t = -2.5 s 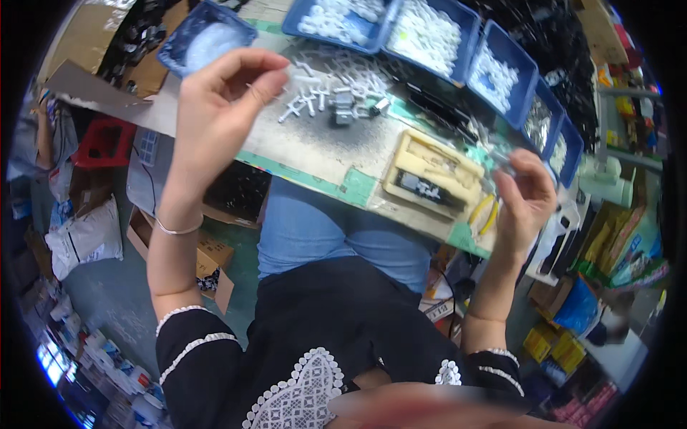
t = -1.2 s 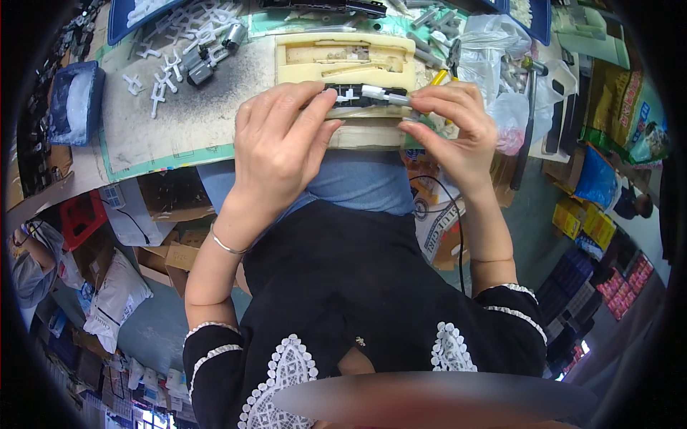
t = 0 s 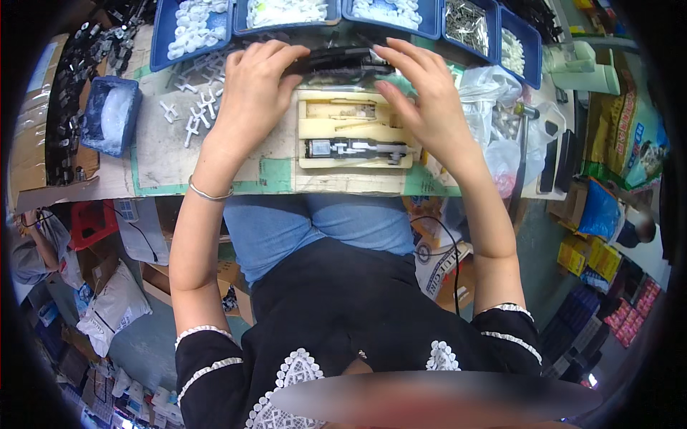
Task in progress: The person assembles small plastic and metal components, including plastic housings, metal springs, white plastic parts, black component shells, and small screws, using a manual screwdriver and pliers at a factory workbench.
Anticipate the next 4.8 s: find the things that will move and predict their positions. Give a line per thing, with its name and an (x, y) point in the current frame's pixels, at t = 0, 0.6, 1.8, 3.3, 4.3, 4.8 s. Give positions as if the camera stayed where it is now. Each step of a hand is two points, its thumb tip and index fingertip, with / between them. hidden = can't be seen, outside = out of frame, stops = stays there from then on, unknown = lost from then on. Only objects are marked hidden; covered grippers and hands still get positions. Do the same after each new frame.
small mallet with yellow tip: (525, 148) (525, 148) (525, 148) (468, 167) (465, 138) (368, 149)
black plastic cover shell: hidden (124, 16) (361, 167) (366, 143) (346, 142) (346, 142)
left hand: (293, 77)/(302, 51) (124, 20)/(118, 14) (337, 192)/(346, 166) (347, 157)/(347, 155) (348, 187)/(362, 171) (352, 200)/(350, 202)
right hand: (383, 84)/(385, 54) (383, 96)/(382, 74) (369, 188)/(365, 156) (455, 157)/(452, 142) (445, 144)/(441, 138) (361, 166)/(358, 138)

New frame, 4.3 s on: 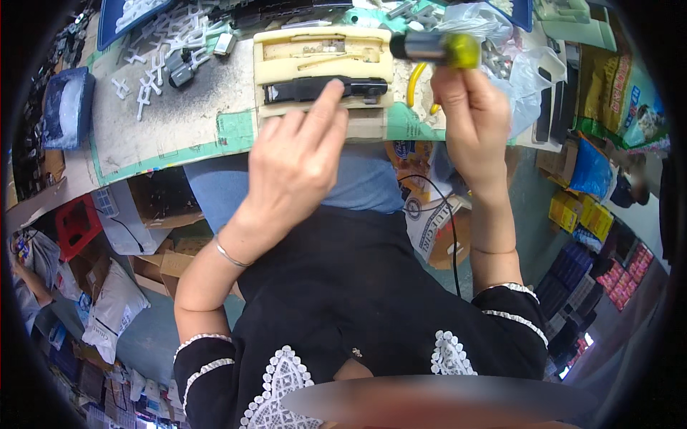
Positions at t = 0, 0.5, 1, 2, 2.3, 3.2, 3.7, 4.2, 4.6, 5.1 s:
small mallet with yellow tip: (456, 66) (332, 86) (294, 79) (518, 94) stops
yellow-handled pliers: (423, 82) (423, 82) (423, 82) (418, 76) (456, 76) (397, 155) (418, 126) (437, 101) (450, 82) (450, 82)
black plastic housing: (325, 93) (325, 93) (325, 93) (322, 58) (320, 100) (336, 192) (177, 204) hidden hidden hidden
black plastic cover shell: (325, 87) (325, 87) (325, 87) (316, 56) (314, 98) (334, 191) (178, 204) hidden hidden hidden
black plastic housing: hidden hidden hidden hidden hidden hidden (286, 13) (278, 23) (317, 88) (320, 87)
small gray motor: hidden hidden hidden hidden hidden hidden hidden hidden (243, 86) (285, 91)
left hand: (321, 135)/(336, 114) (328, 151)/(326, 152) (322, 149)/(326, 141) (330, 84)/(326, 59) (323, 97)/(332, 69) (330, 205)/(347, 184) (176, 209)/(171, 191) (239, 60)/(233, 48) (240, 102)/(233, 81) (273, 112)/(288, 91)
right hand: (433, 73)/(427, 69) (331, 103)/(326, 72) (287, 86)/(288, 64) (431, 83)/(451, 96) (477, 99)/(468, 116) (377, 184)/(399, 170) (418, 58)/(420, 48) (334, 18)/(333, 11) (367, 105)/(360, 96) (360, 106)/(364, 103)

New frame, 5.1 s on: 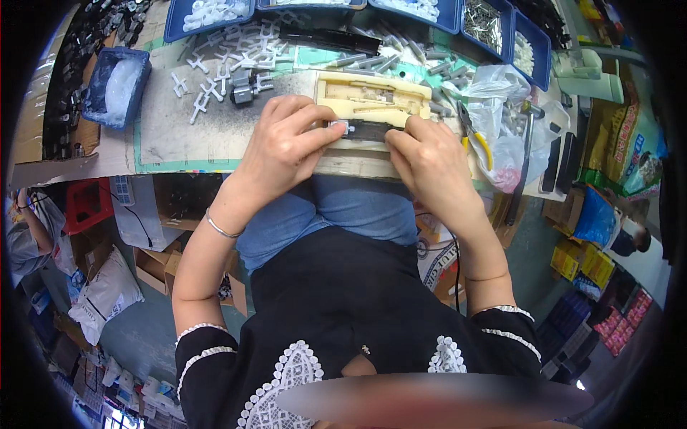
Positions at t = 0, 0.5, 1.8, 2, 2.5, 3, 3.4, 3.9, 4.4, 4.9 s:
small white gear: hidden hidden hidden hidden hidden (420, 11) (405, 103) (395, 125) (370, 162) (355, 131)
thin metal shaft: hidden hidden hidden hidden hidden (451, 29) (419, 109) (400, 128) (374, 162) hidden
left hand: (323, 144)/(341, 129) (328, 53)/(304, 32) (268, 71)/(264, 63) (276, 57)/(278, 47) outside (417, 14)/(414, 7) (395, 111)/(386, 85) (378, 134)/(366, 108) (359, 199)/(363, 192) (344, 159)/(349, 139)
right hand: (397, 152)/(401, 150) (397, 154)/(401, 152) (492, 36)/(496, 29) (480, 28)/(482, 28) (470, 15)/(468, 10) (467, 30)/(473, 32) (427, 106)/(455, 108) (405, 129)/(435, 126) (383, 170)/(390, 163) (370, 136)/(374, 123)

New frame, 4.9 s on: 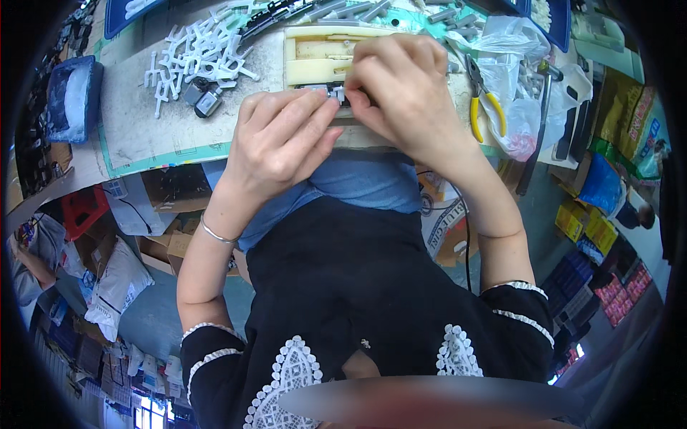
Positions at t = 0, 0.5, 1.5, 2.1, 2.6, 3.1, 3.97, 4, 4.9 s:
small white gear: hidden hidden outside (369, 117) (353, 100) stops
thin metal shaft: hidden hidden outside (375, 116) (357, 102) (354, 98) hidden hidden hidden
left hand: (327, 129)/(331, 106) (345, 73)/(331, 52) outside (360, 130)/(342, 98) (341, 136)/(344, 114) (353, 139)/(355, 102) outside outside (306, 51)/(344, 49)
right hand: (357, 99)/(361, 84) outside outside (388, 124)/(386, 106) (369, 109)/(371, 100) (371, 111)/(368, 98) outside outside (365, 72)/(408, 85)

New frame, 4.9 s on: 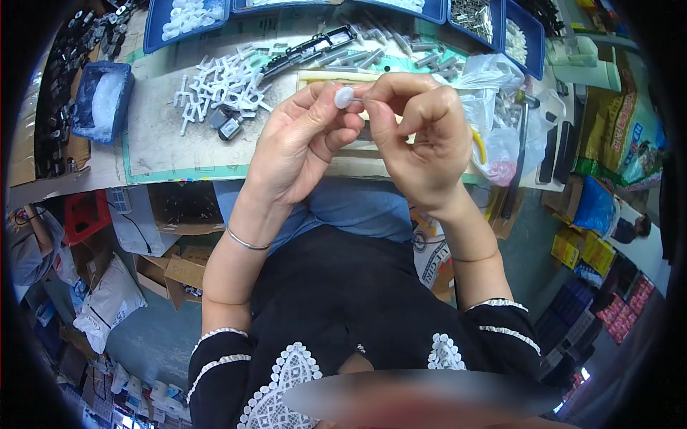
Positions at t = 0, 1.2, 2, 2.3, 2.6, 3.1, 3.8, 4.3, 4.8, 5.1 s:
round white gear: (343, 98) (359, 132) stops
thin metal shaft: (359, 100) (363, 134) hidden hidden hidden hidden hidden hidden hidden hidden
white cross-shaped plastic rod: hidden hidden hidden hidden hidden (253, 56) (91, 115) (146, 104) (258, 103) (303, 119)
gray plastic tube: hidden hidden hidden hidden hidden hidden (395, 48) (395, 55) (321, 95) (336, 119)
left hand: (319, 90)/(348, 90) (345, 159)/(347, 138) (322, 151)/(339, 125) (254, 46)/(269, 28) (262, 52)/(275, 38) (258, 67)/(262, 47) (86, 121)/(85, 111) (110, 101)/(110, 99) (239, 105)/(245, 88) (287, 121)/(292, 104)
right hand: (363, 108)/(394, 117) (370, 141)/(376, 134) (384, 134)/(382, 118) (399, 60)/(395, 39) (374, 58)/(377, 39) (368, 40)/(365, 34) (403, 55)/(401, 37) (404, 69)/(406, 45) (343, 128)/(338, 83) (352, 147)/(352, 108)

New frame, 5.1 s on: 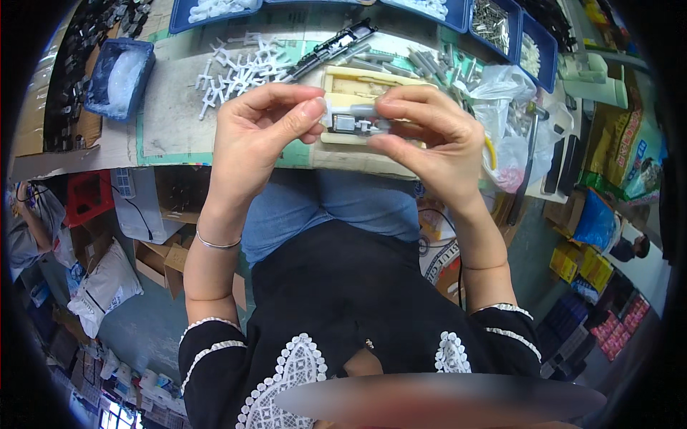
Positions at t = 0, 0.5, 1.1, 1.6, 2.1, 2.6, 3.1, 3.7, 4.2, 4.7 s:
small mallet with yellow tip: (530, 153) (530, 153) (530, 153) (530, 153) (530, 153) (530, 153) (530, 153) (535, 130) (482, 156) (471, 164)
white cross-shaped plastic rod: (331, 108) (400, 126) (386, 126) (383, 124) (383, 124) (383, 124) (383, 124) hidden hidden hidden
gray plastic tube: (365, 110) (419, 135) (405, 130) (409, 129) (409, 129) (409, 129) (409, 129) hidden hidden hidden
black plastic cover shell: hidden hidden hidden hidden hidden outside (397, 183) (397, 125) (399, 125) (402, 130)
left hand: (314, 110)/(318, 94) (358, 155)/(361, 134) (366, 145)/(377, 126) (263, 13)/outside outside outside (361, 194)/(376, 174) (362, 139)/(373, 120) (373, 129)/(369, 127) (376, 130)/(372, 128)
right hand: (376, 140)/(379, 102) (418, 163)/(428, 141) (414, 149)/(419, 131) (457, 126)/(461, 110) (446, 118)/(449, 110) (436, 87)/(438, 68) (393, 195)/(403, 188) (531, 120)/(539, 117) (474, 146)/(472, 130) (440, 158)/(445, 127)

